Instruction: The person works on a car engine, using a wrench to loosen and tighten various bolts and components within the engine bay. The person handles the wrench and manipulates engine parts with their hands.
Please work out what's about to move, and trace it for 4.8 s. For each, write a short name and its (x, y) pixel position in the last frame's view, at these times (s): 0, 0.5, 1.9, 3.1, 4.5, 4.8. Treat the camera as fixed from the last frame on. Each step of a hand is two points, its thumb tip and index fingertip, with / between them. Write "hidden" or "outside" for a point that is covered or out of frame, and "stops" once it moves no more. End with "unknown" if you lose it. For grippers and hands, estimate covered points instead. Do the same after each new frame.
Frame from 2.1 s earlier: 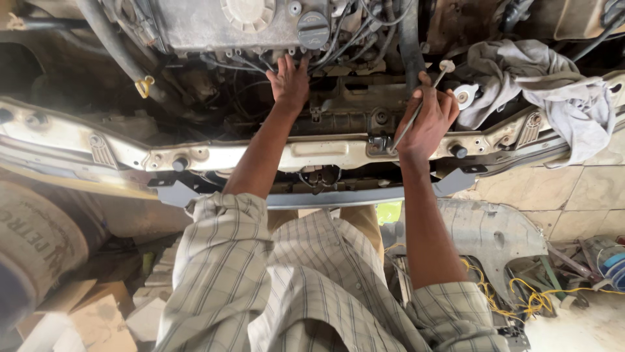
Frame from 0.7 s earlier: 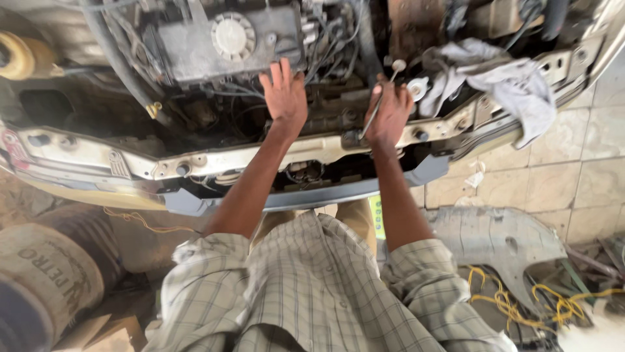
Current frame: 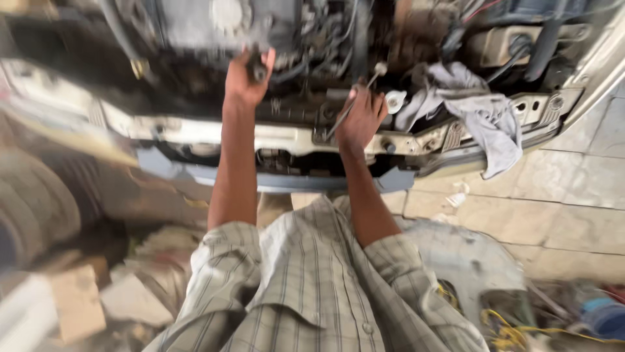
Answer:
long thin metal wrench: (352, 104) (348, 123) (255, 123) (271, 113) (277, 122) (279, 120)
dark spark plug socket: (257, 66) (268, 73) (257, 68) (258, 76) (261, 88) (259, 84)
left hand: (248, 54)/(252, 51) (251, 56)/(270, 55) (256, 54)/(249, 47) (248, 60)/(251, 53) (255, 65)/(262, 73) (259, 81)/(254, 57)
right hand: (351, 95)/(357, 82) (343, 107)/(339, 92) (260, 142)/(260, 138) (285, 130)/(287, 127) (292, 138)/(294, 131) (292, 131)/(295, 128)

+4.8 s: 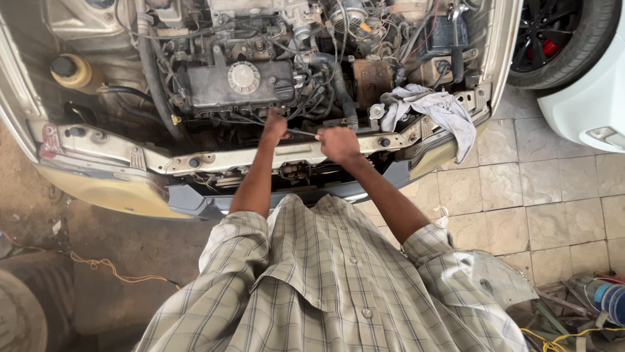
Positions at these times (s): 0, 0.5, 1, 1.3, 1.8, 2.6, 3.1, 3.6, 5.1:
long thin metal wrench: (309, 134) (309, 138) (301, 135) (303, 138) (305, 133) (308, 132) (311, 148) (316, 132) hidden
dark spark plug socket: (281, 124) (280, 117) (278, 110) (279, 110) (281, 109) (282, 110) (284, 110) (285, 110) hidden
left hand: (282, 121)/(276, 106) (283, 117)/(289, 117) (274, 100)/(279, 95) (283, 120)/(282, 112) (278, 100)/(281, 98) (282, 101)/(289, 98) (286, 110)/(290, 108) (283, 101)/(289, 99) (280, 119)/(280, 117)
right hand: (321, 138)/(321, 139) (322, 145)/(324, 147) (314, 148)/(310, 152) (317, 146)/(315, 148) (318, 149)/(313, 152) (320, 142)/(317, 149) (325, 160)/(330, 166) (329, 144)/(327, 150) (305, 166)/(300, 156)

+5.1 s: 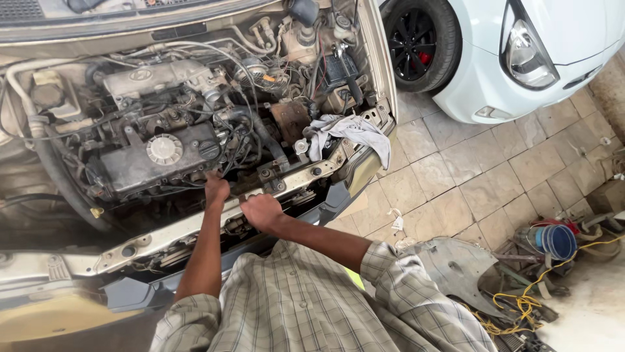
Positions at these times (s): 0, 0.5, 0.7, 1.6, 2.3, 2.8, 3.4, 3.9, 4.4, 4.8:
long thin metal wrench: hidden (242, 184) (253, 176) (298, 143) hidden hidden hidden hidden hidden hidden
dark spark plug socket: hidden hidden hidden hidden (208, 167) (213, 167) (225, 169) (219, 173) hidden hidden
left hand: (221, 171)/(221, 169) (217, 157)/(217, 153) (221, 154)/(218, 153) (206, 181)/(191, 166) (211, 175)/(203, 170) (216, 173)/(207, 168) (226, 178)/(222, 170) (227, 184)/(220, 171) (97, 227)/(79, 218) (142, 227)/(135, 227)
right hand: (254, 210)/(247, 202) (256, 196)/(251, 191) (253, 195)/(250, 187) (310, 159)/(304, 159) (376, 75)/(381, 74) (383, 85)/(378, 79) (269, 159)/(266, 155) (243, 172)/(245, 169) (237, 173)/(242, 170) (232, 177)/(239, 171)

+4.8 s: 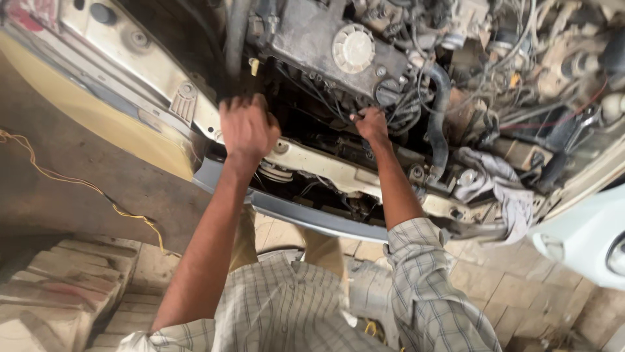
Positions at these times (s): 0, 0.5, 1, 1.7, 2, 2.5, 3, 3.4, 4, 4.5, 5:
left hand: (267, 117)/(259, 110) (280, 102)/(264, 104) (274, 85)/(262, 93) (276, 86)/(267, 93) (275, 89)/(267, 93) (276, 91)/(269, 98) (280, 90)/(274, 95) (278, 93)/(272, 101) (277, 93)/(271, 101) (278, 91)/(272, 99) (275, 83)/(267, 87)

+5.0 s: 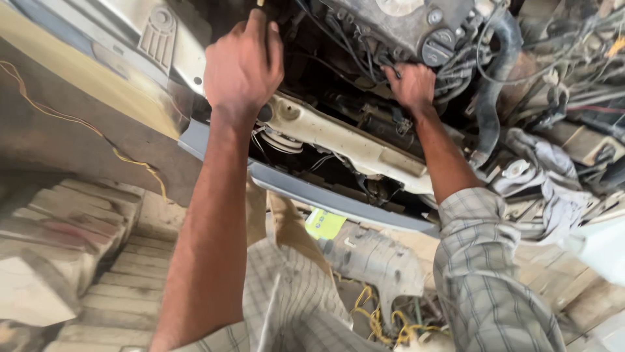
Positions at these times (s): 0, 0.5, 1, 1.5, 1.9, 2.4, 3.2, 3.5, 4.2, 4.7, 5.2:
right hand: (384, 69)/(397, 76) (381, 69)/(397, 75) (380, 66)/(398, 81) (384, 65)/(399, 79) (385, 61)/(399, 75) (400, 83)/(407, 77) (387, 84)/(377, 76) (397, 82)/(398, 74) (374, 71)/(364, 56) (375, 70)/(368, 60) (385, 80)/(387, 72)

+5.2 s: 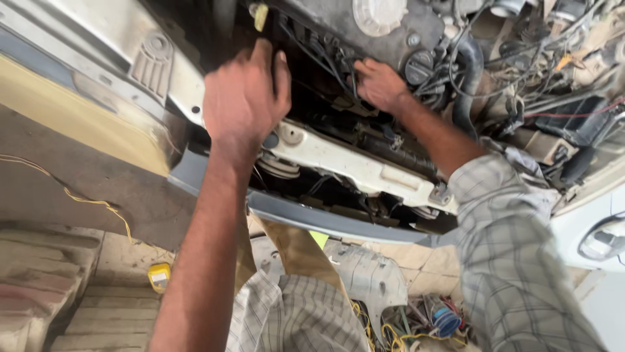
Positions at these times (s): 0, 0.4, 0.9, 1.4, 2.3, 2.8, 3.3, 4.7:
left hand: (280, 53)/(266, 60) (275, 53)/(262, 63) (273, 50)/(259, 50) (290, 39)/(265, 5) (255, 23)/(273, 44) unknown
right hand: (371, 91)/(372, 84) (378, 68)/(366, 59) (388, 119)/(385, 118) (405, 130)/(411, 130) (403, 129)/(406, 130) (404, 129)/(405, 129) (405, 129)/(406, 127) (409, 124)/(406, 123)

